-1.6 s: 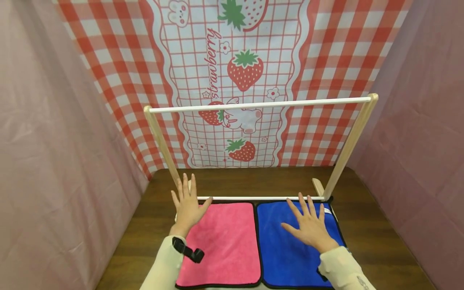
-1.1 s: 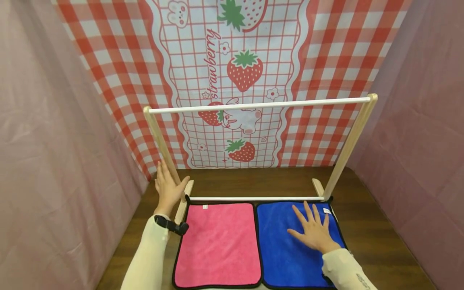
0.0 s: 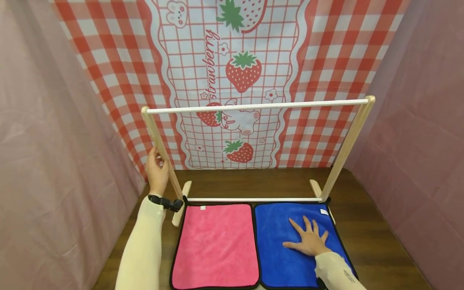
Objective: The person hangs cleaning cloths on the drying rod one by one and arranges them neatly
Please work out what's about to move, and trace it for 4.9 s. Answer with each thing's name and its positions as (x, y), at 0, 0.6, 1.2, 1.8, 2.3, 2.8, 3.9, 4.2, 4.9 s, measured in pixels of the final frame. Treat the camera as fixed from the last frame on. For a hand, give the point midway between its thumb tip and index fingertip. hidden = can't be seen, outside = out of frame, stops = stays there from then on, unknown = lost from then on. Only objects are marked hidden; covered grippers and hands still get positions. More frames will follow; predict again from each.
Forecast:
blue cleaning cloth: (301, 244) (299, 237) (298, 235) (297, 235) (297, 234) (299, 230) (301, 187) (302, 176) (305, 152)
right hand: (291, 230) (292, 228) (293, 227) (295, 229) (295, 229) (299, 223) (309, 186) (310, 176) (318, 156)

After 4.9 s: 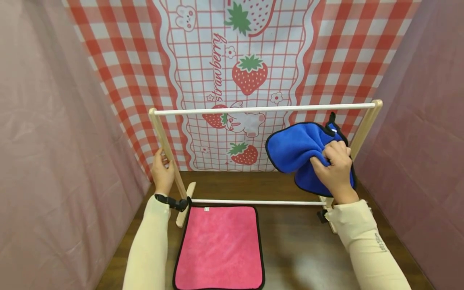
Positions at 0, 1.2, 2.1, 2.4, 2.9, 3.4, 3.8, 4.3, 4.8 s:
blue cleaning cloth: (311, 155) (319, 105) (324, 114) (324, 117) stops
left hand: (173, 154) (173, 154) (173, 154) (173, 154) (186, 157) (233, 152) (268, 140) (289, 124) (295, 124)
right hand: (324, 159) (333, 105) (325, 97) stops

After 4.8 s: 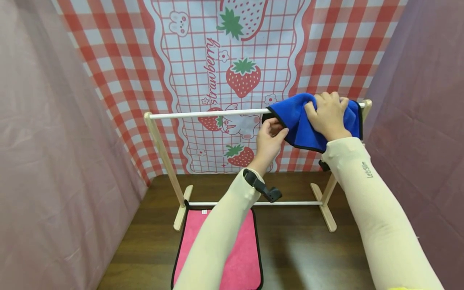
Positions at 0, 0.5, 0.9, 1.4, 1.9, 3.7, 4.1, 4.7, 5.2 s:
blue cleaning cloth: (317, 119) (317, 120) (316, 122) (315, 123) (316, 124) (311, 127) stops
left hand: (287, 125) (288, 124) (288, 122) (287, 121) (286, 121) (260, 115) (253, 118) (252, 122) (255, 126)
right hand: (314, 100) (313, 99) (313, 99) (340, 87) (369, 105) (367, 109) (366, 109) (366, 110) (364, 115)

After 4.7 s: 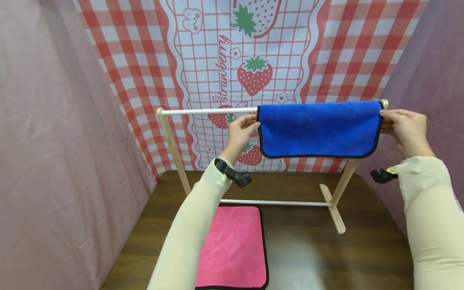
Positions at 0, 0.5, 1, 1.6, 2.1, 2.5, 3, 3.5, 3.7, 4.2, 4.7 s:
left hand: (263, 121) (266, 124) (263, 139) (252, 163) (230, 180) (208, 187) (181, 175) (178, 151) stops
right hand: (382, 111) (380, 116) (374, 135) (354, 169) (324, 198) (308, 214) (278, 232) (251, 239) (244, 241) (238, 245) (234, 244)

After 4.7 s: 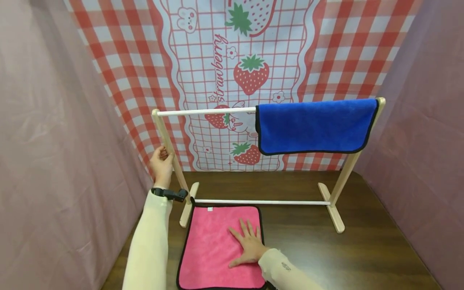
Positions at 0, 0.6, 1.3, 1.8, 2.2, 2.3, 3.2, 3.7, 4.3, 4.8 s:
pink cleaning cloth: (223, 246) (226, 239) (233, 238) (234, 240) (234, 238) (234, 238) (238, 226) (233, 213) (229, 197) (224, 178)
right hand: (233, 244) (238, 233) (249, 227) (250, 229) (247, 232) (246, 232) (246, 223) (242, 213) (240, 199) (238, 181)

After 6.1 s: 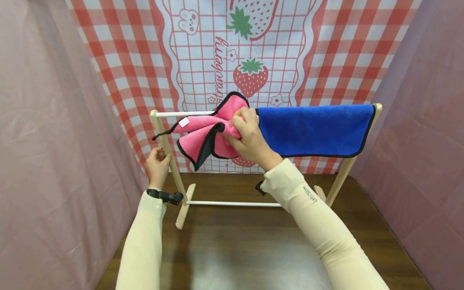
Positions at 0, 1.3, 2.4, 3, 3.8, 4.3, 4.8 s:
pink cleaning cloth: (218, 129) (220, 119) (221, 126) (221, 127) (221, 129) stops
left hand: (173, 152) (173, 152) (173, 152) (171, 148) (192, 132) stops
right hand: (232, 131) (233, 105) (232, 116) (233, 117) (234, 115) (235, 114) (240, 108)

